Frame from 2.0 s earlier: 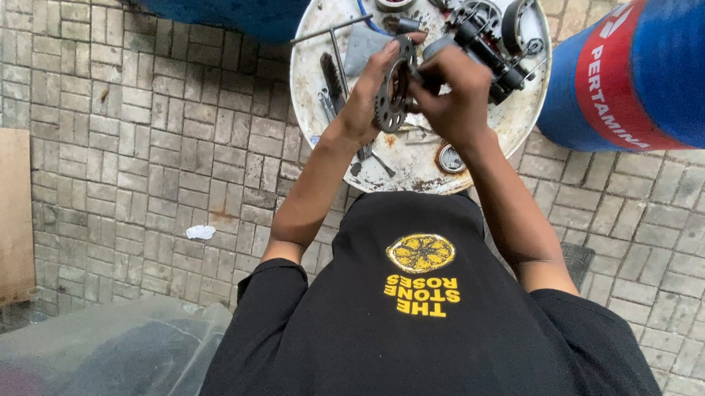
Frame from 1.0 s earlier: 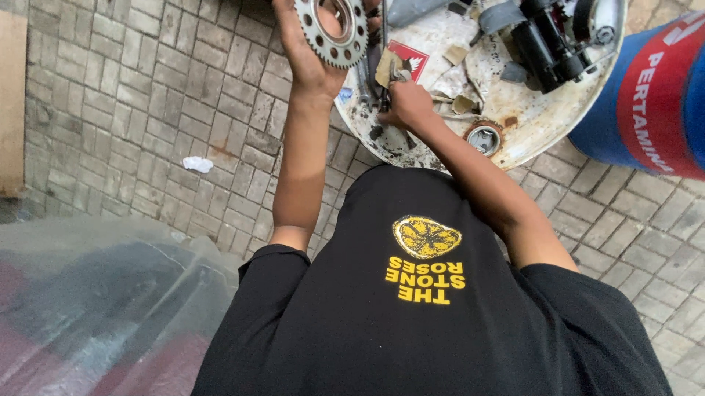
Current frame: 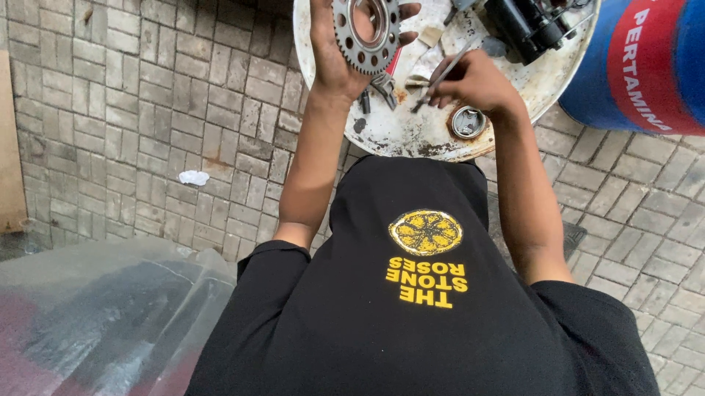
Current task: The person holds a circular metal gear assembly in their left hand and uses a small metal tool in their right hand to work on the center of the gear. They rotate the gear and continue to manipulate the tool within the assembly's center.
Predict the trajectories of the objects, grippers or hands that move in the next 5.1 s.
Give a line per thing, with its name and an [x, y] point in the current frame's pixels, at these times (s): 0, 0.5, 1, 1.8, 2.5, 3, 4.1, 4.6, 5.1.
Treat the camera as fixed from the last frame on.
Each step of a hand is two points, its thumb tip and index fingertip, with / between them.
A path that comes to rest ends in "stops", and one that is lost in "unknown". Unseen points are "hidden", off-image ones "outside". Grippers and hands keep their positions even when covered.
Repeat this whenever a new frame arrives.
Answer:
perforated metal gear: [367, 26] [395, 44] [424, 58] [500, 2] outside outside [496, 22] outside outside
slim metal rod tool: [441, 77] [503, 62] [536, 59] outside outside outside outside outside outside
left hand: outside [357, 6]/[421, 7] [379, 9]/[470, 31] outside outside outside outside [526, 38]/outside outside
right hand: [429, 94]/[430, 93] [469, 68]/[483, 67] [489, 50]/[503, 59] outside/[580, 8] [524, 13]/[562, 20] outside [493, 9]/outside outside/[499, 16] outside/[537, 4]

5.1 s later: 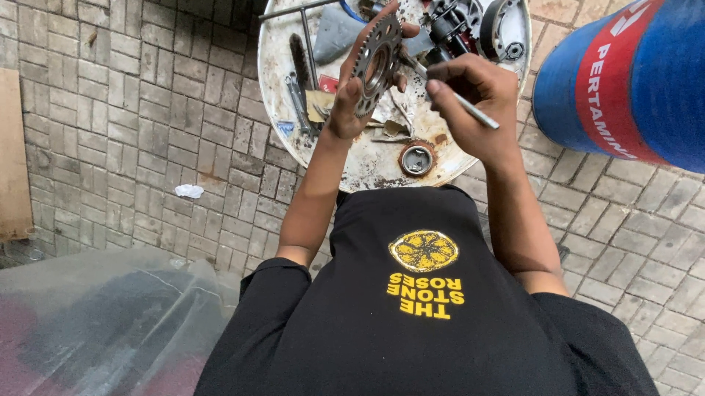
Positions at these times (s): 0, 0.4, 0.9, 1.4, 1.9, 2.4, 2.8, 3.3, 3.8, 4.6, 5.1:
perforated metal gear: [378, 66] [375, 53] [375, 50] [376, 51] [370, 51] [374, 82] [374, 98] [378, 102] [385, 106] [388, 104] [388, 99]
slim metal rod tool: [449, 92] [442, 97] [436, 96] [439, 84] [446, 79] [432, 96] [440, 96] [448, 96] [448, 118] [457, 98] [462, 105]
left hand: [358, 83]/[390, 9] [360, 62]/outside [358, 55]/outside [357, 52]/outside [354, 52]/outside [352, 53]/[382, 41] [352, 61]/[398, 69] [356, 68]/[398, 66] [360, 76]/[397, 73] [371, 69]/[406, 70] [373, 63]/[406, 67]
right hand: [429, 79]/[429, 82] [415, 81]/[425, 90] [410, 79]/[424, 91] [411, 68]/[421, 81] [420, 61]/[430, 74] [412, 90]/[419, 100] [415, 84]/[430, 99] [423, 89]/[444, 101] [404, 121]/[428, 124] [420, 105]/[436, 110] [417, 100]/[441, 109]

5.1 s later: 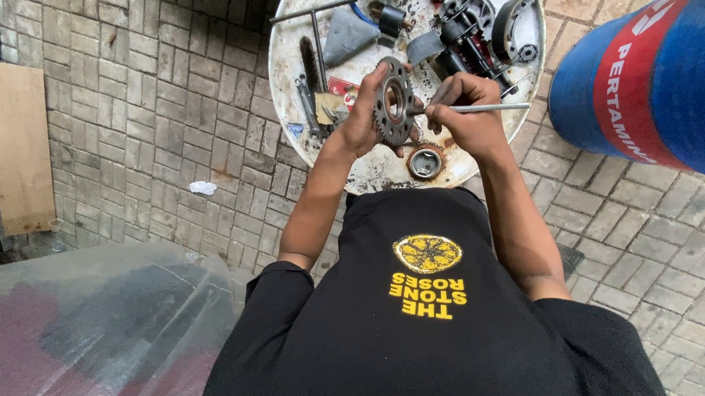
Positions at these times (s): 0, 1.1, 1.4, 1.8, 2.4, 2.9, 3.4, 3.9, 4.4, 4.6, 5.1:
slim metal rod tool: [468, 109] [464, 105] [465, 108] [471, 105] [470, 97] [458, 105] [446, 124] [441, 141] [453, 129] [455, 126] [440, 143]
left hand: [378, 66]/[413, 70] [373, 69]/[416, 70] [370, 73]/[412, 74] [378, 77]/[419, 77] [378, 91]/[396, 77] [375, 80]/[392, 70] [365, 79]/[382, 64] [360, 71]/[423, 79] [361, 75]/[388, 59] [362, 79]/[384, 62] [358, 80]/[379, 67]
right hand: [423, 104]/[447, 113] [421, 95]/[424, 93] [415, 108]/[424, 103] [420, 113]/[429, 117] [422, 105]/[439, 112] [408, 89]/[426, 101] [398, 99]/[415, 109] [387, 123]/[408, 129] [400, 99]/[419, 111] [409, 95]/[423, 109] [391, 109]/[408, 112]

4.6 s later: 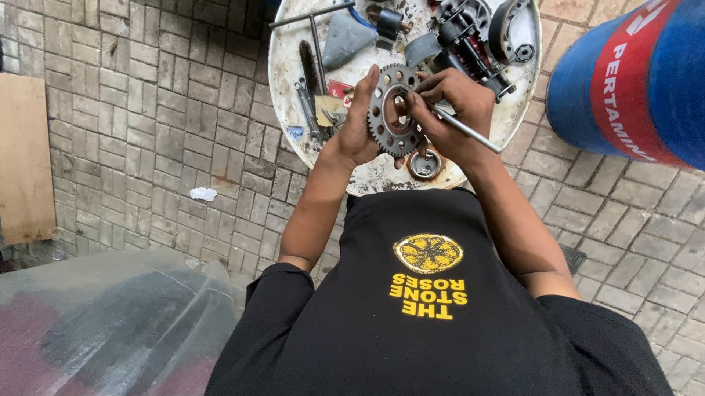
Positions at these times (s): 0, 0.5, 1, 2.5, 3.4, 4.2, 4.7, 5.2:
perforated metal gear: [397, 111] [395, 110] [396, 109] [391, 105] [396, 103] [399, 92] [399, 85] [402, 81]
slim metal rod tool: [455, 122] [440, 139] [454, 116] [443, 131] [448, 125] [450, 125] [464, 126] [451, 137]
left hand: [362, 79]/[383, 62] [358, 79]/[378, 68] [359, 79]/[378, 69] [359, 62]/[421, 75] [366, 63]/[418, 64] [381, 79]/[425, 54] [387, 79]/[421, 33] [390, 76]/[435, 63]
right hand: [408, 93]/[423, 106] [391, 106]/[408, 109] [403, 93]/[417, 99] [393, 90]/[409, 100] [402, 88]/[417, 99] [412, 96]/[432, 111] [410, 98]/[424, 110] [415, 90]/[433, 105]

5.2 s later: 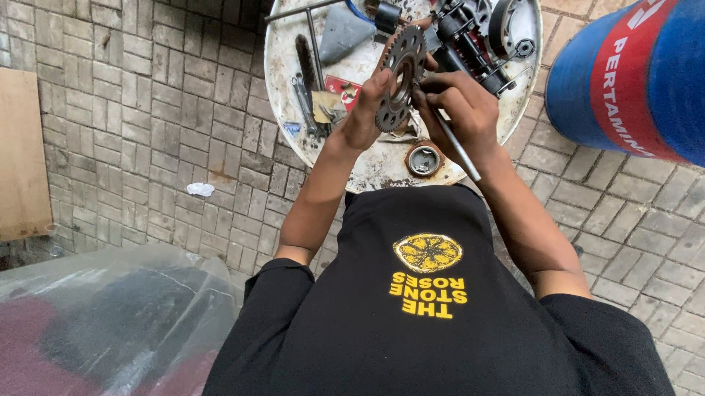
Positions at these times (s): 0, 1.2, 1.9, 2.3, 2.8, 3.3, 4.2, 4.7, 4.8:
perforated metal gear: [401, 79] [405, 76] [405, 71] [401, 67] [405, 72] [391, 79] [387, 75] [366, 110] [358, 103]
slim metal rod tool: [451, 136] [455, 140] [453, 155] [450, 155] [450, 143] [446, 149] [447, 175] [464, 151] [464, 137]
left hand: [389, 74]/[435, 60] [405, 77]/[424, 20] [402, 69]/[426, 16] [394, 66]/[421, 14] [398, 75]/[424, 12] [384, 78]/[406, 14] [342, 81]/[400, 50] [353, 134]/[382, 41] [352, 122]/[366, 41]
right hand: [414, 88]/[433, 103] [417, 100]/[427, 114] [410, 106]/[425, 117] [406, 111]/[419, 120] [420, 91]/[436, 108] [404, 101]/[424, 118] [399, 131]/[415, 143] [406, 124]/[422, 120] [401, 116]/[417, 114]

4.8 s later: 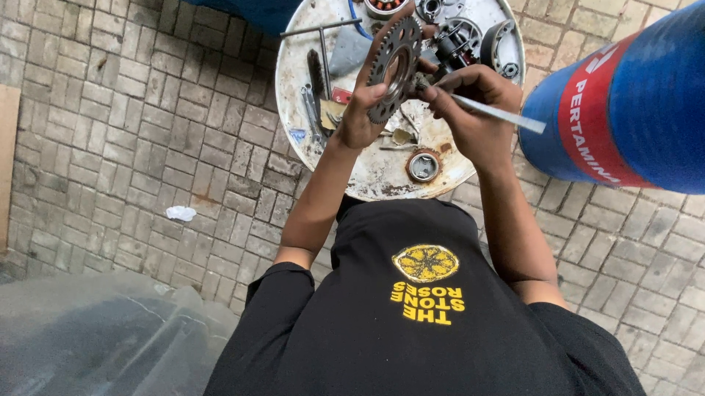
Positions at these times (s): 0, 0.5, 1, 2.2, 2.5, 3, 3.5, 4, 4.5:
perforated metal gear: [393, 69] [340, 80] [324, 75] [322, 53] [324, 53] [315, 48] [307, 46] stops
slim metal rod tool: [483, 108] [423, 99] [382, 123] [376, 116] [373, 112] [388, 87] [375, 105] [390, 94] [372, 102]
left hand: [387, 86]/[405, 14] [334, 81]/[350, 29] [319, 71]/[336, 26] [317, 55]/[337, 5] [323, 52]/[344, 2] [310, 60]/outside [299, 67]/outside [291, 67]/outside [290, 61]/outside
right hand: [426, 91]/[440, 89] [381, 79]/[389, 79] [345, 90]/[358, 104] [350, 83]/[357, 91] [334, 86]/[354, 88] [353, 55]/[365, 65] [339, 69]/[352, 84] [355, 63]/[367, 77] [343, 65]/[357, 80]

